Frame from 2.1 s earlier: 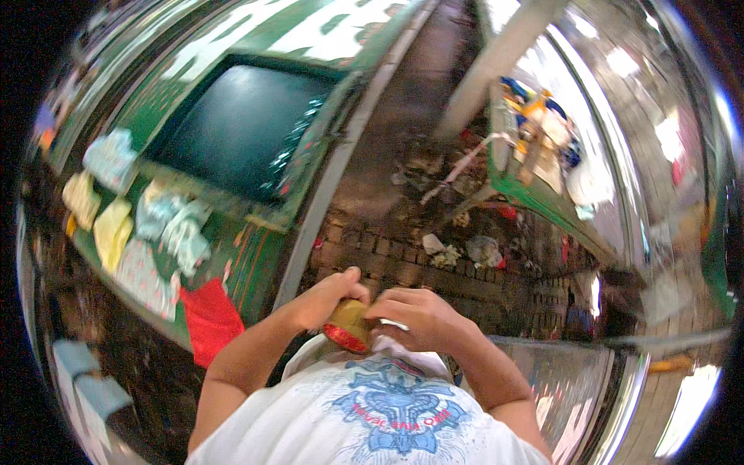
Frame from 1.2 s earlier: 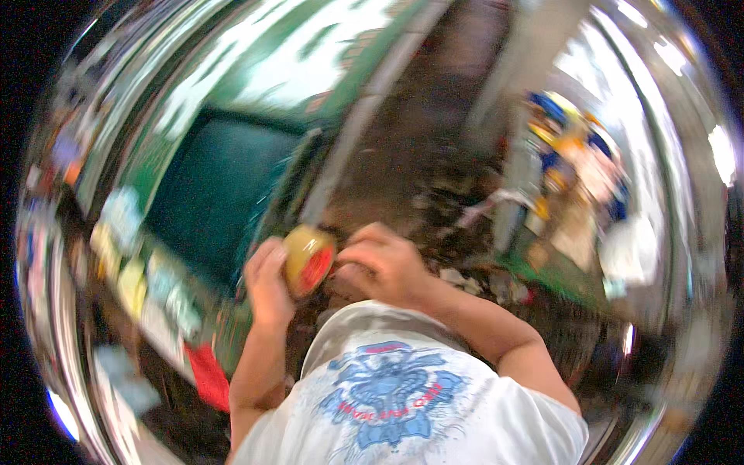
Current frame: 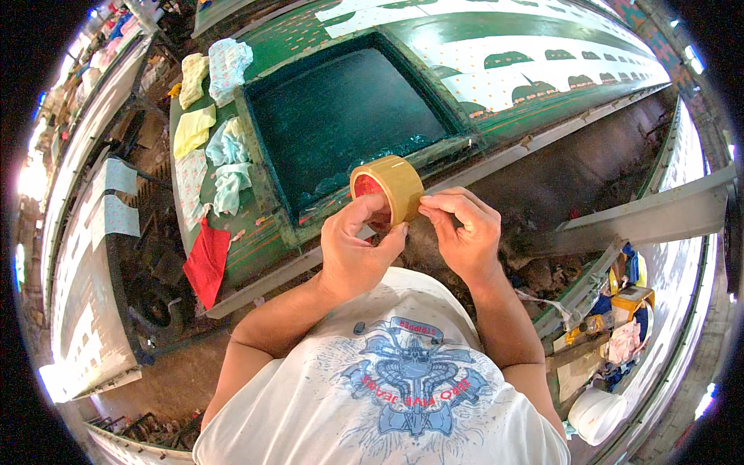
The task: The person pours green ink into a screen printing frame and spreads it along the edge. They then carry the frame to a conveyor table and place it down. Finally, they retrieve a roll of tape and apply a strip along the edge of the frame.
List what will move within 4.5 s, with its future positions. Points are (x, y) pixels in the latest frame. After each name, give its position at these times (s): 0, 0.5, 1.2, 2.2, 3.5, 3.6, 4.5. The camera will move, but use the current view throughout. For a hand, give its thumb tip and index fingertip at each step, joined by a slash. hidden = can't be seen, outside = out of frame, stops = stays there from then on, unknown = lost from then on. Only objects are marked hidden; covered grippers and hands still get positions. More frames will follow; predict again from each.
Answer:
roll of brown tape with red core: (387, 191) (396, 194) (388, 197) (390, 249) (526, 376) (530, 380) (568, 372)
twisted strip of brown tape: hidden hidden hidden hidden (564, 341) (568, 319) (527, 316)
left hand: (401, 226)/(395, 203) (409, 230)/(403, 210) (404, 237)/(399, 211) (391, 257)/(395, 243) (578, 325)/(577, 321) (578, 320)/(576, 316) (538, 328)/(559, 295)
right hand: (424, 206)/(426, 199) (434, 207)/(435, 200) (428, 210)/(428, 202) (395, 251)/(399, 245) (519, 374)/(533, 363) (522, 380)/(536, 369) (561, 391)/(587, 366)

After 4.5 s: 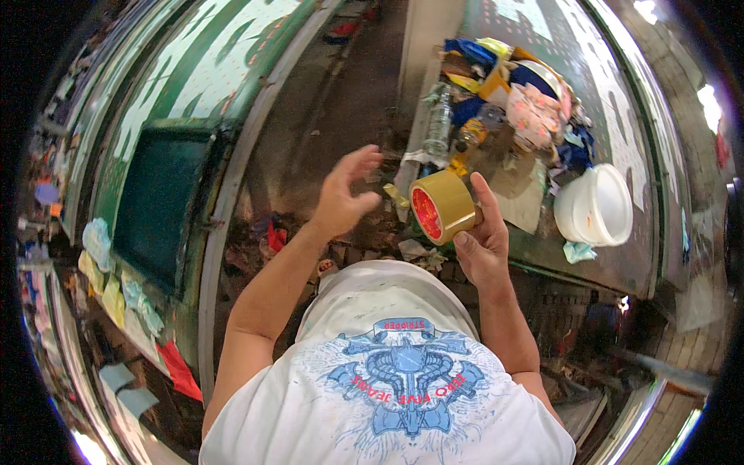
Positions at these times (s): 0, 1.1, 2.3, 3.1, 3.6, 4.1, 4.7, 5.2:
roll of brown tape with red core: (442, 207) (309, 196) (321, 210) (329, 211) (335, 210) (348, 204) (374, 235) (359, 236)
left hand: (381, 198)/(371, 150) (322, 192)/(313, 168) (333, 200)/(328, 178) (347, 205)/(340, 183) (352, 198)/(347, 181) (362, 190)/(360, 176) (378, 219)/(384, 206) (350, 239)/(348, 229)
right hand: (453, 234)/(471, 177) (329, 217)/(322, 194) (337, 222)/(333, 209) (346, 230)/(345, 223) (349, 224)/(353, 216) (363, 220)/(368, 211) (394, 232)/(399, 228) (367, 235)/(367, 227)

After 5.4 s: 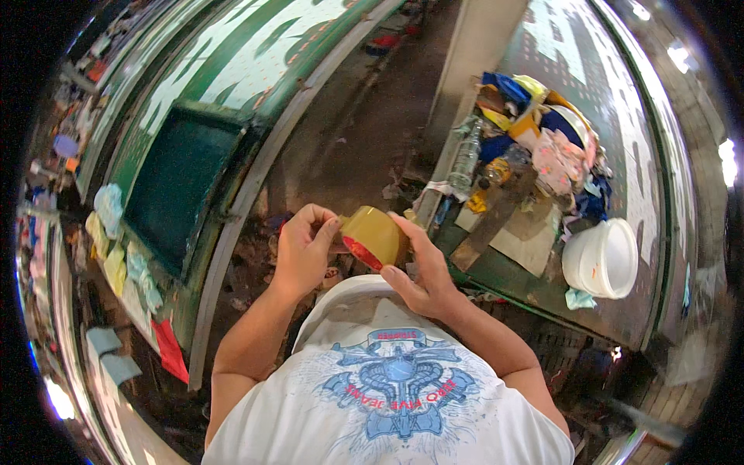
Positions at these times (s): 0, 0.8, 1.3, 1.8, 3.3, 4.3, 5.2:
roll of brown tape with red core: (374, 238) (342, 225) (244, 250) (190, 277) (164, 400) (89, 303) (70, 223)
left hand: (341, 225)/(339, 228) (261, 243)/(261, 246) (208, 275)/(206, 274) (196, 295)/(183, 263) (168, 417)/(165, 410) (91, 315)/(91, 313) (69, 231)/(69, 230)
right hand: (383, 270)/(391, 217) (328, 237)/(326, 212) (235, 254)/(236, 246) (194, 282)/(196, 278) (161, 404)/(163, 400) (88, 307)/(87, 305) (71, 224)/(70, 222)

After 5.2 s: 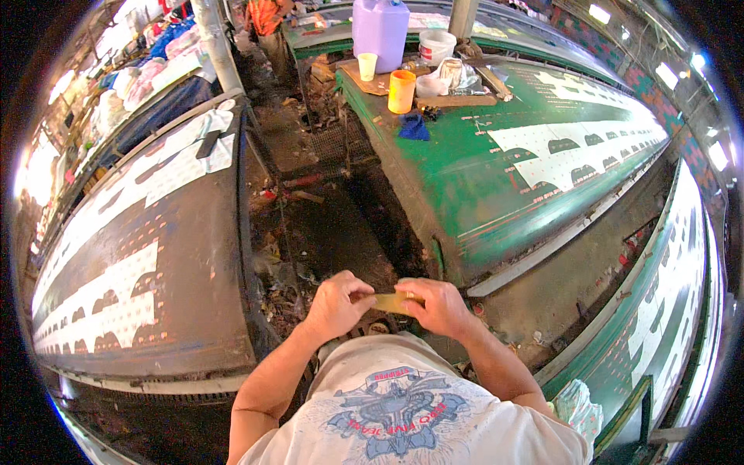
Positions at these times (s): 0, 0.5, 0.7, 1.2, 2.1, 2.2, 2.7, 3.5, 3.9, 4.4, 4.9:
roll of brown tape with red core: (409, 302) (459, 174) (464, 161) (456, 166) hidden hidden hidden hidden hidden hidden hidden
left hand: (372, 300)/(369, 294) (415, 182)/(419, 175) (420, 165)/(431, 157) (416, 166)/(430, 168) (418, 163)/(429, 171) (418, 166)/(427, 174) (417, 177)/(428, 183) (418, 168)/(424, 176) (415, 180)/(424, 188) (417, 175)/(426, 179) (417, 176)/(427, 179)
right hand: (407, 305)/(400, 288) (446, 180)/(449, 166) (452, 165)/(459, 154) (474, 143)/(479, 138) (475, 64)/(478, 67) (474, 71)/(476, 72) (466, 72)/(468, 73) (461, 75)/(462, 75) (463, 78)/(463, 77) (466, 72)/(466, 72) (461, 66)/(462, 68)

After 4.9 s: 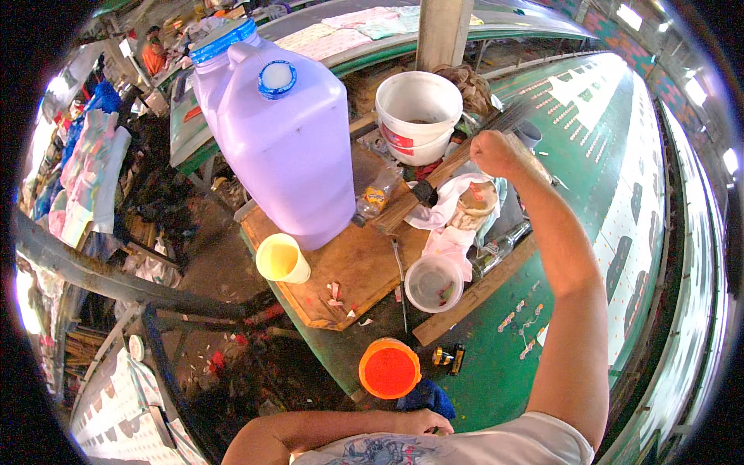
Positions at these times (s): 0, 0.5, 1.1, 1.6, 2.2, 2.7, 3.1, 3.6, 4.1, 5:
thin broom bristle stick: hidden (465, 118) (502, 76) hidden hidden hidden hidden hidden hidden hidden
left hand: (439, 440)/(452, 434) (438, 446)/(452, 436) (436, 438)/(451, 432) (438, 433)/(449, 422) (464, 430)/(457, 424) (465, 427)/(460, 424) (463, 430)/(455, 427) (464, 435)/(452, 432) (464, 438)/(455, 436) (434, 425)/(428, 417)
right hand: (474, 155)/(475, 157) (461, 124)/(463, 126) (502, 78)/(502, 71) (712, 282)/(715, 268) (469, 451)/(472, 453) (467, 439)/(469, 439) (470, 432)/(471, 435) (472, 432)/(473, 434) (476, 424)/(475, 427) (474, 446)/(477, 448)

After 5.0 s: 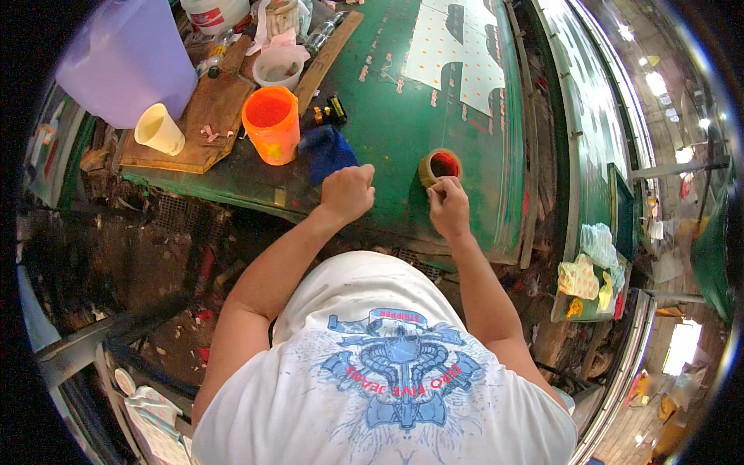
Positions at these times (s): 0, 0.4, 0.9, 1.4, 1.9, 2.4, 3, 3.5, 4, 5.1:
roll of brown tape with red core: (441, 170) (441, 168) (435, 168) (468, 212) (545, 317) (579, 352) (605, 355) (624, 354) (636, 319) (651, 267)
left hand: (375, 191)/(363, 186) (369, 174)/(364, 148) (410, 182)/(404, 165) (447, 200)/(447, 196) (541, 294)/(544, 292) (581, 336)/(584, 336) (605, 345)/(606, 344) (627, 347)/(628, 346) (639, 312)/(639, 310) (647, 262)/(647, 263)
right hand: (429, 191)/(433, 190) (456, 196)/(461, 192) (461, 188)/(461, 170) (455, 239)/(467, 232) (563, 331)/(553, 323) (580, 394)/(574, 391) (590, 388)/(589, 387) (614, 371)/(615, 369) (633, 340)/(640, 333) (653, 241)/(653, 238)

